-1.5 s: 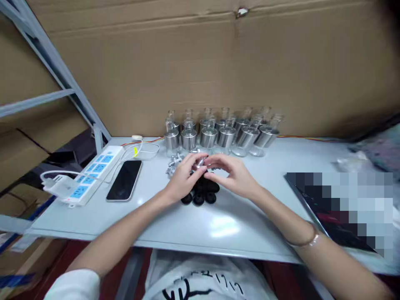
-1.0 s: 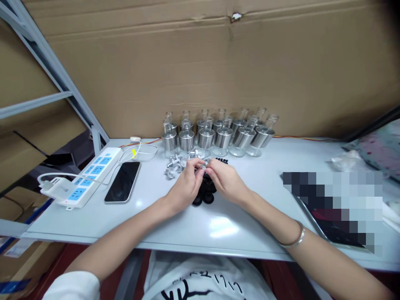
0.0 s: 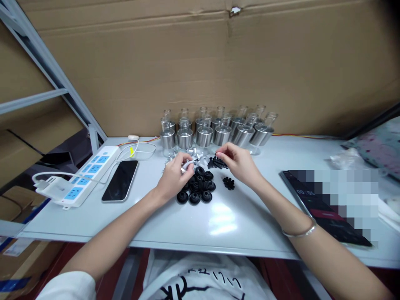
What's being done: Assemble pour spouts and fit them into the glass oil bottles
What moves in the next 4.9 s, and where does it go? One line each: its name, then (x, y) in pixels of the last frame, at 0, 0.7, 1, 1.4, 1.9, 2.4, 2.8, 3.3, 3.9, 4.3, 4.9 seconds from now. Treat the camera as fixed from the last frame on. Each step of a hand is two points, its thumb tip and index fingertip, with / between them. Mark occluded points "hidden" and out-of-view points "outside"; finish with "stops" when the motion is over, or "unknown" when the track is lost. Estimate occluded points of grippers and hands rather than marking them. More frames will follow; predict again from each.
silver pour spout: (187, 165) (195, 171) (200, 171) (199, 173) (201, 172) (200, 172) (202, 172) (202, 174) (218, 153) (218, 153) (218, 158)
small black spout insert: (216, 156) (207, 158) (206, 160) (206, 161) (206, 164) (207, 165) (209, 167) (209, 167) hidden hidden hidden
left hand: (191, 165)/(190, 162) (200, 173)/(198, 166) (206, 179)/(201, 174) (204, 177)/(202, 173) (205, 176)/(202, 173) (207, 180)/(201, 177) (208, 181)/(201, 176) (209, 185)/(202, 176) (204, 188)/(209, 180) (205, 190)/(212, 184) (198, 173)/(201, 168)
right hand: (217, 154)/(219, 156) (208, 159)/(210, 158) (205, 163)/(208, 160) (206, 166)/(209, 161) (206, 167)/(209, 162) (209, 164)/(198, 161) (210, 168)/(200, 164) (209, 169)/(201, 167) (225, 138)/(220, 148) (224, 139)/(219, 147) (226, 141)/(218, 152)

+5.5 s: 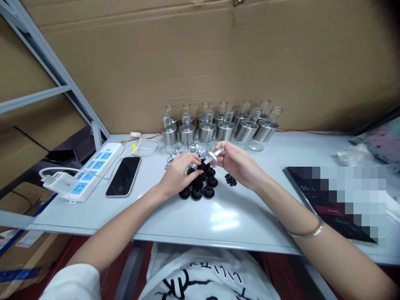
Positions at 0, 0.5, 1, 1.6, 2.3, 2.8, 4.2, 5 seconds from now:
silver pour spout: (214, 156) (212, 150) (207, 154) (207, 158) (207, 160) (207, 161) (199, 165) (207, 156)
round black stopper: (201, 166) (198, 155) (200, 156) (201, 160) (201, 161) (201, 163) (193, 166) (201, 156)
left hand: (202, 170)/(200, 168) (197, 161)/(190, 159) (198, 163)/(192, 159) (199, 165)/(199, 158) (201, 167)/(199, 163) (202, 168)/(198, 166) (190, 166)/(193, 163) (200, 159)/(206, 149)
right hand: (224, 145)/(218, 151) (220, 146)/(219, 146) (215, 152)/(214, 151) (210, 156)/(217, 156) (210, 159)/(217, 158) (208, 161)/(216, 159) (201, 165)/(209, 164) (209, 156)/(215, 156)

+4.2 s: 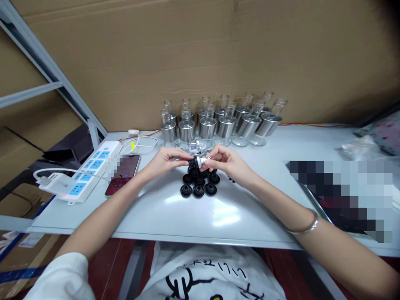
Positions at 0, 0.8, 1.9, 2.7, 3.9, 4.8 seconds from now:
silver pour spout: (201, 162) (209, 153) (205, 151) (201, 146) (199, 153) (198, 154)
round black stopper: (194, 163) (203, 153) (202, 151) (200, 151) (198, 157) (198, 158)
left hand: (191, 163)/(194, 160) (202, 155)/(208, 145) (201, 153)/(207, 149) (202, 155)/(201, 149) (193, 164)/(193, 159) (191, 164)/(190, 159)
right hand: (203, 162)/(211, 161) (211, 152)/(217, 152) (209, 154)/(206, 150) (201, 156)/(203, 148) (204, 160)/(199, 148) (203, 160)/(199, 152)

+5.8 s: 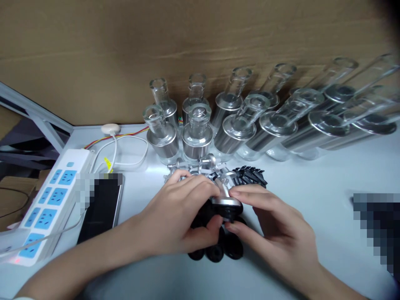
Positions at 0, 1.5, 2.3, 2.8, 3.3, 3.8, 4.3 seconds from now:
silver pour spout: (223, 196) (227, 204) (212, 203) (214, 201) (232, 210) (232, 202) (232, 199)
round black stopper: (225, 210) (224, 214) (205, 211) (209, 209) (216, 216) (219, 215) (222, 215)
black spout lever: hidden hidden (249, 177) (249, 178) (236, 193) (236, 188) (236, 187)
left hand: (214, 213)/(223, 205) (224, 221)/(237, 204) (207, 206)/(217, 205) (209, 207)/(218, 201) (236, 224)/(230, 218) (225, 217)/(232, 209) (224, 213)/(227, 206)
right hand: (227, 220)/(229, 199) (235, 210)/(235, 212) (249, 177)/(249, 179) (250, 179)/(250, 181) (238, 195)/(247, 203) (243, 195)/(247, 197) (241, 198)/(239, 187)

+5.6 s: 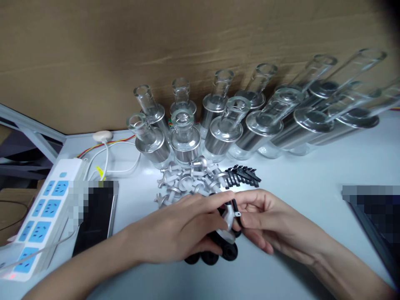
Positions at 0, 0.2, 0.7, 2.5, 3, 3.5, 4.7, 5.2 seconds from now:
silver pour spout: (229, 222) (228, 220) (233, 227) (241, 224) (232, 227) (150, 206) (134, 123) (136, 126)
round black stopper: (222, 238) (221, 237) (224, 246) (229, 234) (221, 240) hidden hidden hidden
black spout lever: (236, 209) (234, 207) (241, 210) (251, 211) (244, 210) (165, 178) (124, 104) (124, 106)
left hand: (225, 241)/(230, 229) (223, 241)/(229, 228) (224, 251)/(236, 234) (230, 269)/(255, 255) unknown
right hand: (234, 215)/(228, 214) (237, 217)/(226, 220) (245, 232)/(218, 220) (258, 229)/(232, 215) (246, 225)/(223, 218) (136, 207)/(134, 217) (114, 98)/(115, 113) (118, 106)/(119, 119)

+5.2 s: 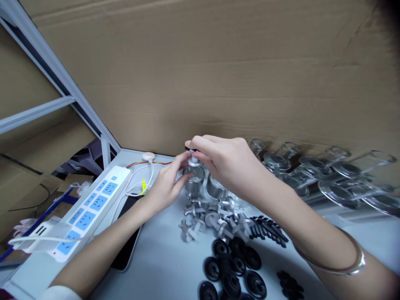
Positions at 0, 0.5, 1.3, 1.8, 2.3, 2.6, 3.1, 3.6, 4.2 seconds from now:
silver pour spout: (189, 231) (189, 231) (189, 231) (201, 223) (222, 234) (220, 238) (226, 232) (225, 238) (228, 233)
left hand: (191, 173)/(194, 154) (191, 174)/(196, 153) (195, 186)/(187, 186) (219, 231)/(203, 215) (219, 255)/(214, 240) (214, 245)/(212, 243) (227, 253)/(228, 239) (221, 248)/(221, 245) (221, 236)/(226, 234)
right hand: (198, 151)/(192, 157) (198, 151)/(191, 152) (258, 217)/(248, 215) (267, 242)/(257, 229) (265, 248)/(259, 242) (256, 254)/(250, 249) (283, 255)/(280, 256) (276, 262)/(275, 271) (274, 246)/(266, 244)

